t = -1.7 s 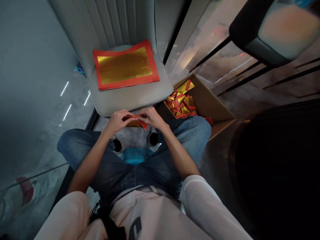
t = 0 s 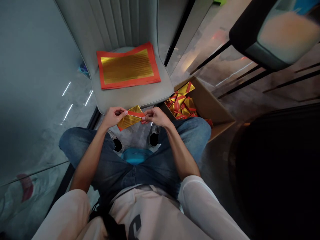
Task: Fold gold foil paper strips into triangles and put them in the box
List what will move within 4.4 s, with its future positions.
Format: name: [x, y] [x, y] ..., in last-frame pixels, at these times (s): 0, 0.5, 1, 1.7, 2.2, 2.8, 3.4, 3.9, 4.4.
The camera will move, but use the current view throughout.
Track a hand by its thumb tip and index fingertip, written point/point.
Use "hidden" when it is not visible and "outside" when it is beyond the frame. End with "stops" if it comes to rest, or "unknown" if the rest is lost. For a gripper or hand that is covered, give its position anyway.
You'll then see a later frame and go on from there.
folded gold and red foil paper: [131, 117] [135, 115] [138, 105] [192, 79] hidden hidden hidden hidden hidden
gold foil sheet with red border: [127, 67] [127, 67] [127, 67] [127, 67] [128, 67] [127, 78] [130, 105] [129, 110] [128, 114]
left hand: [129, 112]/[127, 114] [133, 113]/[133, 113] [136, 99]/[136, 100] [117, 84]/[115, 83] [127, 88]/[127, 82] [125, 92]/[127, 94] [99, 103]/[97, 105] [105, 113]/[100, 112] [106, 116]/[105, 111]
right hand: [140, 121]/[140, 119] [137, 110]/[136, 110] [141, 98]/[149, 104] [192, 89]/[188, 98] [180, 97]/[185, 97] [171, 93]/[171, 95] [152, 108]/[152, 101] [153, 108]/[152, 103] [153, 112]/[152, 104]

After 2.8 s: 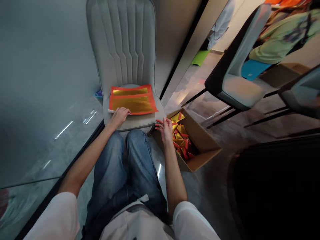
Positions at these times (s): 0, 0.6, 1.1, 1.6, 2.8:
gold foil sheet with red border: [132, 103] [131, 124] [130, 127] [129, 130] [132, 132]
left hand: [129, 113]/[130, 115] [107, 119]/[105, 121] [111, 127]/[105, 126] [112, 129]/[111, 126] [103, 130]/[99, 127]
right hand: [163, 117]/[164, 120] [149, 127]/[149, 123] [150, 128]/[149, 124] [149, 130]/[149, 125] [158, 128]/[160, 125]

